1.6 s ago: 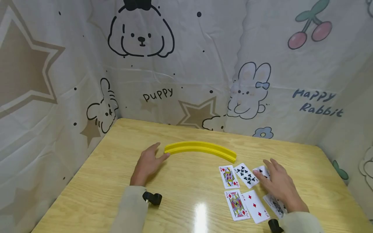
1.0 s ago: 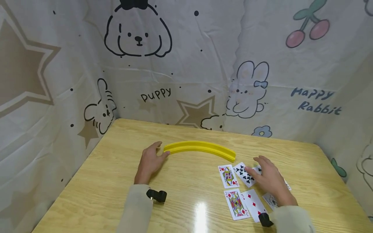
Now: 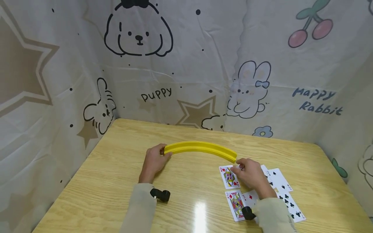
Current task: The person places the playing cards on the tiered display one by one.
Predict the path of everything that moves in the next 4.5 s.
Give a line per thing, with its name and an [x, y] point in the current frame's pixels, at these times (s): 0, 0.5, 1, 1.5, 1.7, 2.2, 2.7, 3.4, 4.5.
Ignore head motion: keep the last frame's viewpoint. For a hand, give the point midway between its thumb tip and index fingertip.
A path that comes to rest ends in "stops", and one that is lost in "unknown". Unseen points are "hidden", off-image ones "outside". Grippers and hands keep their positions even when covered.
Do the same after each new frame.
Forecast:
queen of hearts playing card: [230, 177] [230, 177] [229, 177] [229, 178] [229, 180] [229, 177] [225, 171] [222, 167] [208, 155]
right hand: [232, 164] [229, 165] [227, 167] [228, 168] [228, 168] [230, 165] [229, 160] [227, 156] [213, 149]

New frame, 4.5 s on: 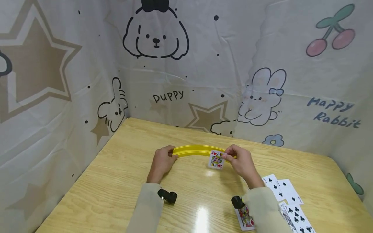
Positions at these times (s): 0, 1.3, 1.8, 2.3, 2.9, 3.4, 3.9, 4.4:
queen of hearts playing card: [217, 160] [196, 145] [190, 142] [185, 141] stops
right hand: [223, 154] [203, 141] [196, 138] [192, 137] [190, 137] [189, 137] [198, 139] [213, 148]

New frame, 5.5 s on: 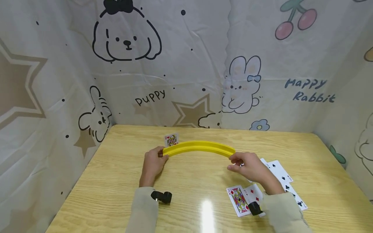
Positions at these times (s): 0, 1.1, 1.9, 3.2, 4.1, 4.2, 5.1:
jack of diamonds playing card: [240, 201] [240, 201] [241, 201] [238, 199] [228, 180] [226, 178] [213, 162]
right hand: [227, 162] [236, 183] [235, 190] [234, 182] [229, 167] [228, 165] [218, 154]

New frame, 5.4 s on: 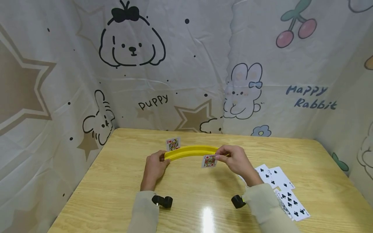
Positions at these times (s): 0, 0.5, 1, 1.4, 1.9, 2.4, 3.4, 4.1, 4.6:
jack of diamonds playing card: [210, 161] [200, 155] [191, 153] [186, 151] [179, 151] [176, 152] stops
right hand: [214, 156] [206, 150] [197, 148] [191, 147] [184, 146] [181, 147] [179, 147] [187, 147] [200, 152]

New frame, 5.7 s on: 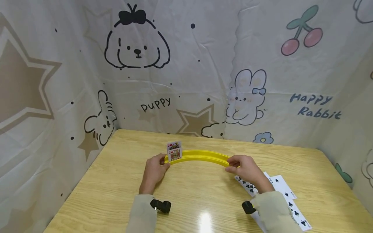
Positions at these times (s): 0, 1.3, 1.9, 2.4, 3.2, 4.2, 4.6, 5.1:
ten of clubs playing card: [248, 185] [248, 185] [248, 184] [248, 184] [245, 179] [231, 168] [224, 163] [215, 158]
right hand: [225, 164] [241, 171] [241, 174] [241, 173] [239, 166] [232, 157] [226, 154] [219, 149]

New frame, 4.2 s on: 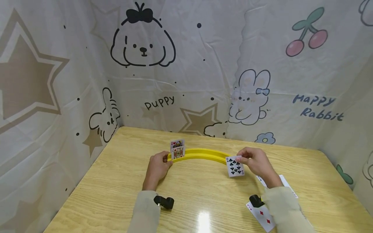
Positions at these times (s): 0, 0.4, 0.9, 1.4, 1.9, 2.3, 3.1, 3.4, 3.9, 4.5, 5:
ten of clubs playing card: [235, 166] [228, 162] [219, 157] [210, 153] [204, 151] [199, 148] [196, 142] stops
right hand: [234, 156] [229, 153] [221, 148] [213, 145] [206, 143] [202, 141] [199, 136] [199, 134] [198, 136] [199, 137] [204, 142]

